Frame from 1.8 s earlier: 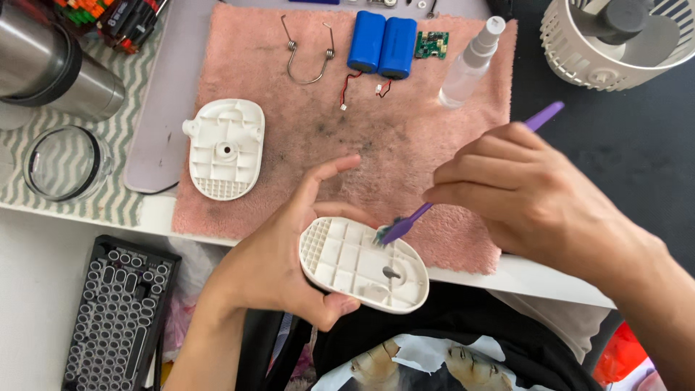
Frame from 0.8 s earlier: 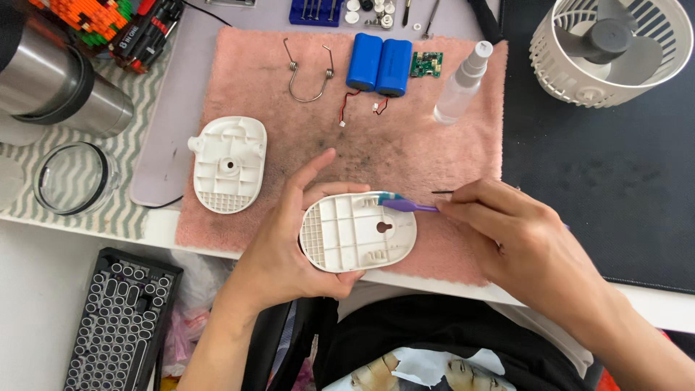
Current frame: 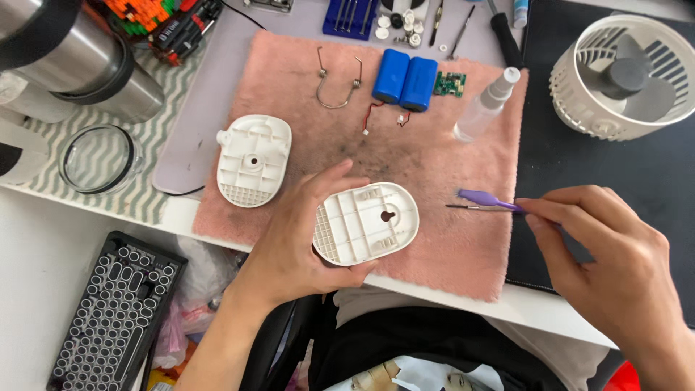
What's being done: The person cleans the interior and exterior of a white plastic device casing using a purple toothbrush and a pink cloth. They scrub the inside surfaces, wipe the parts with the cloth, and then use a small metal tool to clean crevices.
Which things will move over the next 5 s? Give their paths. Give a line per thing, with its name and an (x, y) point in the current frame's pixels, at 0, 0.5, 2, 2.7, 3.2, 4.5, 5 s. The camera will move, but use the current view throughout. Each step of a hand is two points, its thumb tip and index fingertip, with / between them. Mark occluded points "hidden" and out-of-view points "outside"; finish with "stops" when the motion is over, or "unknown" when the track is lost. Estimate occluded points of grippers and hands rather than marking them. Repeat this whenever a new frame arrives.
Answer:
white oval casing with keyhole slot: (365, 224) (372, 216) (367, 205) (366, 204) (370, 207) (349, 185) (346, 186)
purple toothbrush: (538, 213) (531, 196) (537, 200) (537, 200) (537, 200) (412, 263) (437, 225)
small clear spray bottle: (484, 106) (484, 106) (421, 253) (547, 122) (500, 103) stops
left hand: (370, 267)/(357, 179) (370, 252)/(364, 164) (374, 247)/(330, 187) (377, 243)/(326, 187) (384, 252)/(352, 167) (381, 221)/(312, 174) (376, 222)/(306, 170)
right hand: (532, 216)/(523, 207) (531, 197)/(526, 190) (399, 265)/(406, 205) (514, 136)/(546, 57) (522, 171)/(562, 115) (423, 263)/(427, 267) (434, 259)/(434, 261)

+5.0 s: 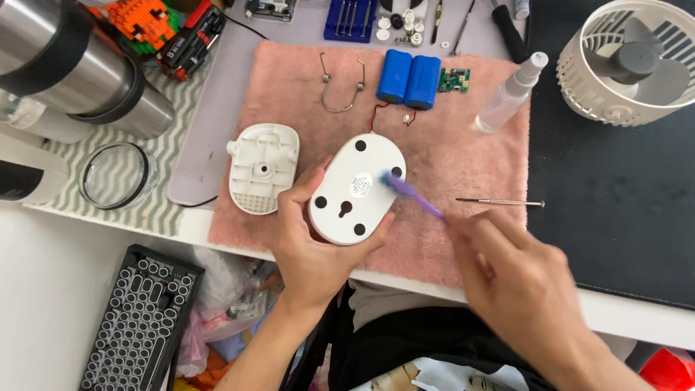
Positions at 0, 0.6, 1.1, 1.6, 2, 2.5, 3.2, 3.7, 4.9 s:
white oval casing with keyhole slot: (357, 189) (359, 190) (358, 196) (364, 199) (365, 198) (371, 206) (368, 212) (391, 224) (425, 243)
purple toothbrush: (451, 224) (437, 208) (419, 208) (446, 192) (444, 206) (486, 198) (550, 158) (547, 178) (547, 178)
left hand: (389, 223)/(317, 176) (387, 223)/(313, 179) (389, 227)/(319, 180) (392, 231)/(329, 185) (391, 237)/(328, 186) (393, 247)/(331, 193) (394, 241)/(339, 195) (415, 270)/(350, 179) (337, 199)/(341, 161)
right hand: (450, 258)/(450, 260) (457, 247)/(456, 254) (426, 240)/(425, 246) (443, 216)/(438, 214) (449, 213)/(445, 206) (493, 213)/(493, 209) (555, 165)/(549, 149) (435, 270)/(438, 138) (392, 265)/(417, 198)

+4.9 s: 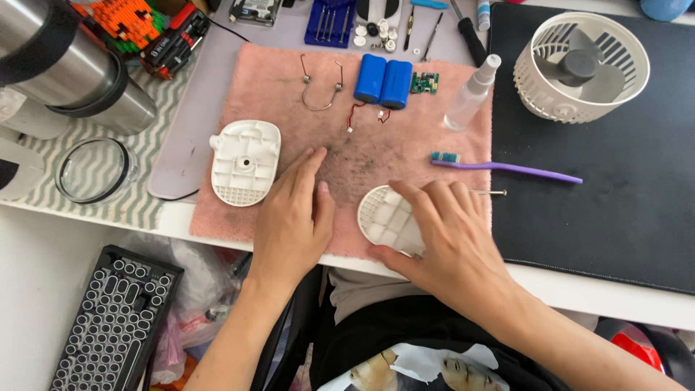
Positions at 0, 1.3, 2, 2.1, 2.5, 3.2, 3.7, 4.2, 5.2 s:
white oval casing with keyhole slot: (400, 220) (371, 188) (362, 203) (355, 206) (341, 204) (320, 197) (320, 197) (331, 200) (276, 189)
white ribbed casing with round center hole: (245, 163) (246, 163) (247, 164) (247, 164) (247, 164) (250, 158) (255, 120) stops
left hand: (319, 187)/(322, 151) (280, 175)/(197, 136) (192, 222)/(185, 249) (200, 217)/(193, 239) (217, 218)/(205, 226) (214, 213)/(206, 253) (221, 218)/(213, 251) (222, 202)/(221, 217) (260, 202)/(229, 203)
right hand: (372, 249)/(394, 185) (351, 213)/(365, 145) (379, 242)/(392, 163) (374, 243)/(390, 166) (352, 247)/(379, 168) (273, 163)/(288, 137) (280, 126)/(285, 110) (362, 181)/(370, 174) (315, 184)/(301, 159)

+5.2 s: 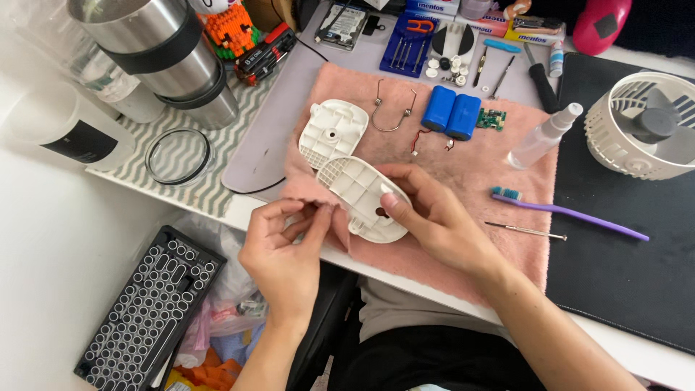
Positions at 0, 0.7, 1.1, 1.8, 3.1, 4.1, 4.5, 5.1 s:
white oval casing with keyhole slot: (365, 199) (354, 208) (352, 210) (362, 199) (363, 179) (348, 202) (362, 200) (384, 210)
left hand: (326, 208)/(299, 205) (328, 207)/(290, 193) (324, 213)/(284, 190) (325, 211)/(286, 185) (311, 205)/(274, 178) (329, 195)/(281, 172) (330, 194)/(273, 168) (345, 177)/(286, 156)
right hand: (384, 200)/(370, 175) (381, 206)/(360, 178) (381, 200)/(357, 184) (397, 176)/(376, 172) (400, 182)/(386, 166) (384, 195)/(370, 184) (394, 189)/(377, 183) (391, 197)/(378, 186)

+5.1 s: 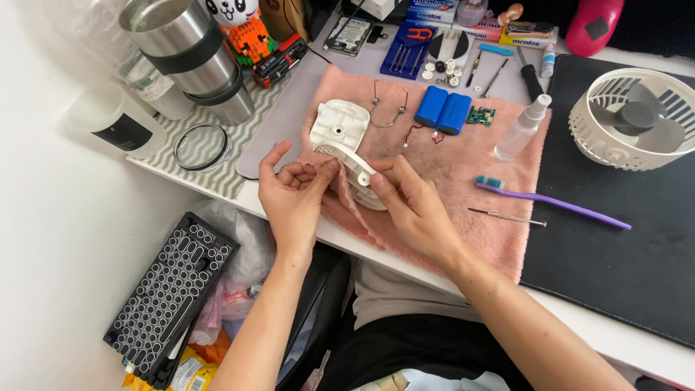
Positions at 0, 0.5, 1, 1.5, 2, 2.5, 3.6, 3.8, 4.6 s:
white oval casing with keyhole slot: (356, 176) (357, 175) (352, 177) (348, 174) (341, 176) (344, 176) (353, 167) (353, 166) (365, 159)
pink cloth: (421, 171) (419, 169) (413, 172) (412, 168) (406, 168) (407, 166) (409, 167) stops
left hand: (338, 161)/(289, 144) (336, 162)/(287, 143) (332, 169)/(293, 155) (316, 178)/(287, 157) (336, 176)/(301, 156) (342, 173)/(303, 151) (338, 174)/(296, 152) (337, 173)/(293, 152) (323, 176)/(289, 153)
right hand: (376, 177)/(366, 168) (378, 177)/(364, 165) (385, 178)/(369, 164) (376, 176)/(361, 159) (356, 181)/(336, 161) (366, 179)/(346, 158) (389, 166)/(365, 147) (389, 165)/(363, 145) (397, 145)/(376, 131)

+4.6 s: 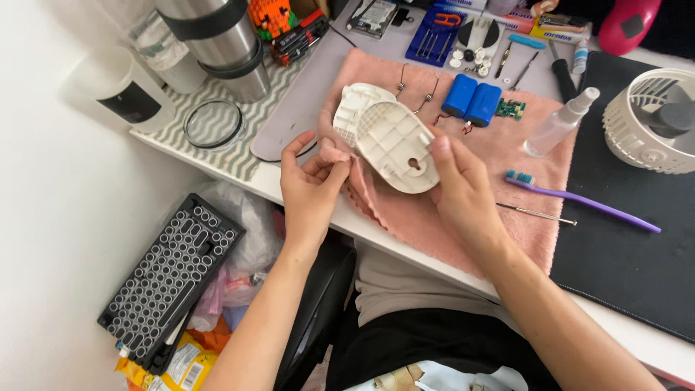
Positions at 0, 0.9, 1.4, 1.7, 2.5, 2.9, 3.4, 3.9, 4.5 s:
white oval casing with keyhole slot: (397, 147) (386, 157) (384, 160) (384, 162) (375, 159) (383, 149) (383, 160) (349, 154) (353, 159)
pink cloth: (444, 159) (442, 173) (445, 174) (444, 173) (439, 173) (442, 165) stops
left hand: (349, 163)/(312, 136) (370, 184)/(329, 132) (365, 181)/(330, 137) (360, 177)/(333, 136) (354, 173)/(328, 143) (349, 162)/(322, 134) (359, 171)/(328, 138) (358, 161)/(323, 138) (359, 168)/(323, 140)
right hand: (435, 134)/(411, 118) (344, 105)/(353, 138) (337, 108)/(359, 136) (330, 107)/(355, 141) (364, 78)/(354, 122) (390, 127)/(384, 118) (397, 142)/(384, 146) (365, 170)/(354, 152) (370, 174)/(353, 148)

